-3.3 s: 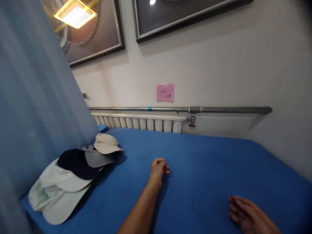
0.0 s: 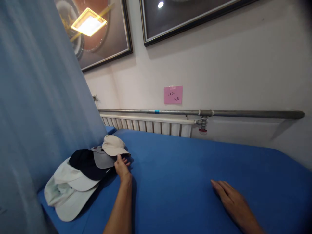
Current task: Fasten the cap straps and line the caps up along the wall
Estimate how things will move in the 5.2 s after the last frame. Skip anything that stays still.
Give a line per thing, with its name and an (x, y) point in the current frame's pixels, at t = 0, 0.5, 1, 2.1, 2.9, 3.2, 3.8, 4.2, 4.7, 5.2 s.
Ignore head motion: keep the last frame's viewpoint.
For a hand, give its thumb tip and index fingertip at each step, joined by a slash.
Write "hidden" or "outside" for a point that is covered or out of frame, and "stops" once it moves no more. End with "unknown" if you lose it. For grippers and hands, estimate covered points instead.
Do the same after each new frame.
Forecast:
beige baseball cap: (115, 145) (124, 140) (197, 176) (194, 190) (193, 208) (197, 205) (207, 208) (198, 203) (198, 200) (199, 199)
left hand: (120, 154)/(125, 155) (129, 153)/(130, 153) (206, 208)/(214, 212) (174, 183)/(174, 173) (179, 199)/(173, 198) (183, 192)/(173, 192) (187, 212)/(196, 200) (192, 209)/(195, 212) (189, 203)/(189, 199) (190, 206)/(193, 210)
right hand: (211, 180)/(214, 192) (214, 184)/(216, 196) (271, 208)/(249, 206) (256, 217)/(253, 214) outside/(229, 219) outside outside (232, 219)/(222, 212) (206, 203)/(205, 206) (215, 202)/(213, 205)

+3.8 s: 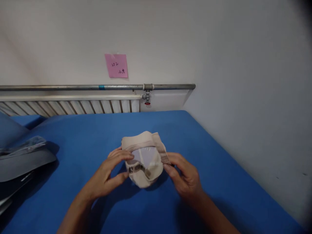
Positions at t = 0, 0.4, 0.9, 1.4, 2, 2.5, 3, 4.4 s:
beige baseball cap: (142, 159) (132, 159) (137, 155) (138, 153) (137, 161) stops
left hand: (127, 170)/(133, 158) (130, 166)/(133, 167) (129, 163)/(131, 159) (130, 164)/(133, 166) (124, 163)/(124, 167) (125, 163)/(125, 168) (127, 164)/(126, 169) (128, 163)/(127, 169)
right hand: (167, 165)/(162, 163) (150, 159)/(144, 158) (140, 157)/(141, 159) (146, 153)/(146, 156) (137, 163)/(138, 166) (135, 165)/(136, 169) stops

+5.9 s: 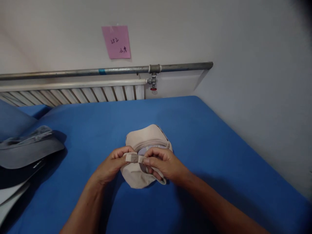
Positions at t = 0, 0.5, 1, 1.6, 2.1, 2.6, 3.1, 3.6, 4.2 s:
left hand: (136, 156)/(135, 161) (140, 155)/(135, 154) (136, 163)/(134, 171) (126, 162)/(123, 170) (140, 170)/(141, 174) (142, 182)/(143, 180) (142, 185)/(142, 178) (147, 175)/(143, 180) (140, 170)/(140, 173)
right hand: (142, 160)/(145, 161) (139, 166)/(137, 154) (142, 168)/(137, 161) (146, 169)/(140, 162) (146, 173)/(138, 160) (145, 176)/(145, 172) (147, 176)/(148, 168) (148, 173)/(148, 172) (148, 165)/(149, 170)

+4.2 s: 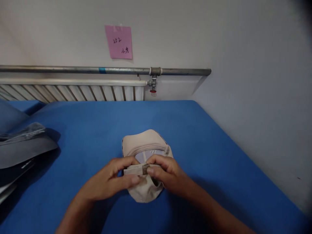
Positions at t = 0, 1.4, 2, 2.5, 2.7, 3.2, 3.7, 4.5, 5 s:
left hand: (139, 174)/(139, 177) (140, 182)/(147, 180) (142, 158)/(142, 157) (146, 163)/(142, 161) (146, 164)/(143, 162) (146, 164)/(143, 162) (145, 163)/(141, 162) stops
right hand: (147, 169)/(148, 173) (147, 182)/(149, 181) (151, 170)/(155, 172) (153, 169)/(155, 174) (156, 170)/(155, 176) (149, 171)/(150, 176) (148, 170)/(150, 176) (154, 168)/(153, 175) (151, 167)/(152, 172)

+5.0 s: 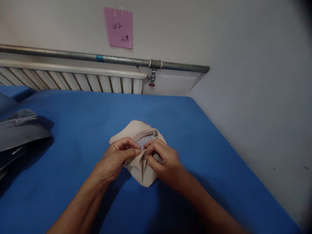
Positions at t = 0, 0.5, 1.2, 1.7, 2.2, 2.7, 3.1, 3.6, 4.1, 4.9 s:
left hand: (141, 150)/(137, 149) (141, 151)/(136, 151) (135, 153)/(137, 150) (138, 164)/(139, 155) (139, 161)/(138, 155) (138, 152)/(135, 148) (142, 166)/(138, 171) (148, 174)/(142, 175) (144, 173)/(143, 174) (141, 172)/(144, 156)
right hand: (148, 154)/(148, 158) (144, 161)/(146, 161) (147, 161)/(144, 160) (146, 164)/(145, 164) (146, 166)/(143, 161) (156, 158)/(151, 156) (167, 153)/(156, 150) (162, 159)/(154, 160) (164, 160)/(159, 162) (150, 168)/(146, 164)

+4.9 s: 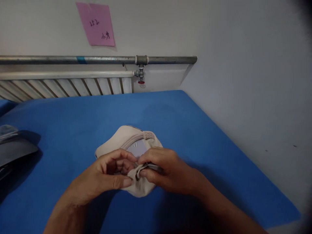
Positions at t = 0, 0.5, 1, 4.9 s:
beige baseball cap: (131, 158) (130, 159) (130, 159) (122, 157)
left hand: (132, 178)/(135, 160) (137, 162)/(134, 157) (138, 166)/(139, 166) unknown
right hand: (143, 172)/(138, 168) (146, 167)/(144, 169) (149, 168)/(147, 167) (148, 151)/(143, 150)

